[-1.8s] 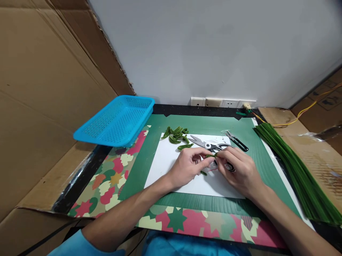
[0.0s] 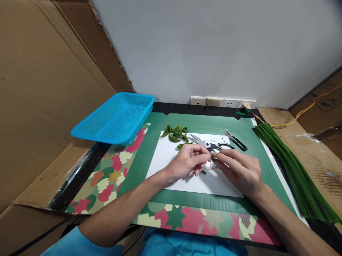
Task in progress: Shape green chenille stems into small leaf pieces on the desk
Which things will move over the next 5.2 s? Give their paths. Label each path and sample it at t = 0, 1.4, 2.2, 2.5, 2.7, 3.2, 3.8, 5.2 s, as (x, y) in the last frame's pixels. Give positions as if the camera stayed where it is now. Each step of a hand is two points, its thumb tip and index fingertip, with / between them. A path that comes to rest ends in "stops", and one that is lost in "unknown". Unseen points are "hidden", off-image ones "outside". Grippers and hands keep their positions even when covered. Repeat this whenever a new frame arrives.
small green chenille leaf piece: (212, 156) (211, 158) (214, 163) (212, 161) (212, 162) (211, 159) (212, 157) (210, 156)
left hand: (213, 156)/(208, 161) (212, 158)/(206, 161) (214, 161)/(210, 170) (213, 158)/(208, 163) (214, 160)/(209, 165) (207, 161)/(208, 166) (209, 157)/(209, 161) (205, 159)/(212, 161)
right hand: (219, 159)/(214, 157) (218, 163)/(213, 161) (220, 163)/(215, 162) (219, 162)/(214, 161) (218, 164)/(214, 162) (211, 159)/(213, 162) (217, 160)/(214, 157) (214, 156)/(212, 161)

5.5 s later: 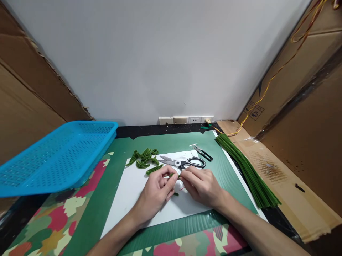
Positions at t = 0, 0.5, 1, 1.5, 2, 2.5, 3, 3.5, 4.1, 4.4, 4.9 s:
small green chenille leaf piece: (179, 176) (181, 183) (181, 180) (180, 185) (178, 184) (183, 179) (183, 180) (181, 180) (181, 180) (182, 184) (181, 174)
left hand: (181, 176)/(178, 182) (174, 188)/(182, 191) (179, 182)/(180, 187) (182, 182)/(178, 194) (184, 184)/(182, 192) (180, 177)/(183, 185) (182, 180)/(183, 184) (182, 178)/(180, 180) (180, 175)/(182, 179) (183, 179)/(182, 186) (175, 170)/(177, 171)
right hand: (184, 179)/(181, 180) (178, 182)/(183, 192) (182, 180)/(185, 187) (185, 188)/(184, 193) (186, 187)/(186, 197) (188, 179)/(189, 186) (185, 178)/(187, 185) (185, 180)/(184, 183) (185, 182)/(184, 183) (183, 186)/(184, 187) (184, 178)/(184, 177)

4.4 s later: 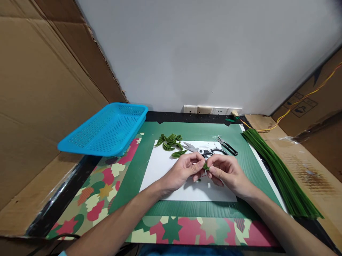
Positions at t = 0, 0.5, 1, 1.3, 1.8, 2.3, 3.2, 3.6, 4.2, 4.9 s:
small green chenille leaf piece: (206, 166) (205, 157) (204, 158) (206, 158) (204, 160) (206, 160) (205, 164) (206, 161) stops
left hand: (208, 162)/(205, 168) (201, 153)/(201, 154) (205, 163)/(208, 155) (206, 164)/(207, 155) (204, 163)/(205, 159) (206, 164)/(204, 170) (206, 169)/(202, 176) (206, 166)/(204, 173) (207, 167)/(206, 170) (208, 161)/(207, 159)
right hand: (208, 169)/(207, 170) (209, 162)/(208, 161) (208, 163)/(206, 163) (210, 159)/(208, 160) (209, 162)/(207, 165) (210, 164)/(207, 161) (210, 166)/(210, 173) (210, 163)/(210, 171) (211, 163)/(208, 161) (211, 162)/(209, 160)

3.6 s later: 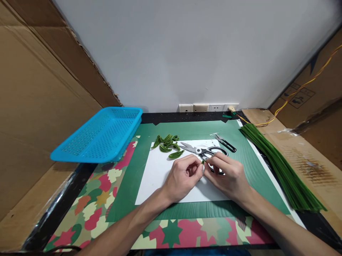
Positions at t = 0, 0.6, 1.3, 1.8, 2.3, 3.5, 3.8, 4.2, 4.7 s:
left hand: (203, 166)/(202, 173) (204, 167)/(204, 170) (205, 161)/(205, 158) (207, 166)/(208, 174) (207, 165)/(202, 168) (207, 167)/(202, 168) (206, 167)/(203, 168) (205, 162)/(201, 166) (207, 166)/(205, 169)
right hand: (207, 163)/(208, 171) (208, 163)/(205, 161) (209, 162)/(206, 160) (210, 164)/(205, 164) (206, 164)/(207, 168) (209, 164)/(206, 168) (207, 164)/(206, 165) (209, 163)/(207, 165) (211, 163)/(210, 164)

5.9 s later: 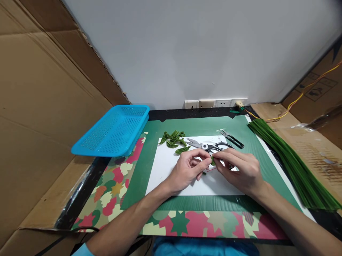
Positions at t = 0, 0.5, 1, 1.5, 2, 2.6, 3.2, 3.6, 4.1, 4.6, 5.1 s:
small green chenille leaf piece: (213, 161) (211, 165) (212, 169) (212, 164) (211, 162) (210, 156) (211, 156) (209, 155) stops
left hand: (213, 161)/(211, 161) (214, 163)/(208, 164) (215, 167)/(209, 168) (213, 163)/(209, 166) (214, 161)/(211, 157) (214, 162)/(210, 154) (213, 161)/(211, 153) (208, 154)/(207, 151) (208, 153)/(207, 151) (212, 159)/(213, 153) (209, 157)/(210, 152)
right hand: (217, 157)/(214, 159) (216, 161)/(213, 162) (217, 166)/(214, 170) (216, 162)/(212, 163) (216, 159)/(214, 160) (217, 159)/(216, 160) (216, 158)/(214, 157) (213, 160)/(209, 156) (214, 160)/(212, 161) (212, 164)/(209, 165) (215, 163)/(211, 163)

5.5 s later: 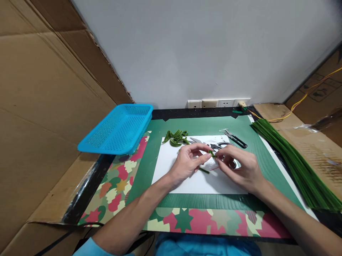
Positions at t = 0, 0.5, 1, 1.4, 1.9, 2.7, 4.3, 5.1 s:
small green chenille leaf piece: (212, 154) (212, 155) (212, 154) (213, 154) (206, 152) (182, 135) hidden hidden
left hand: (213, 155)/(212, 151) (212, 155)/(211, 156) (210, 152)/(211, 157) (216, 160)/(213, 161) (206, 149)/(205, 154) (183, 130)/(177, 139) (185, 133)/(183, 137) (183, 134)/(181, 134)
right hand: (219, 159)/(217, 159) (216, 160)/(214, 159) (217, 157)/(216, 158) (219, 157)/(216, 157) (220, 155)/(215, 152) (221, 157)/(215, 157) unknown

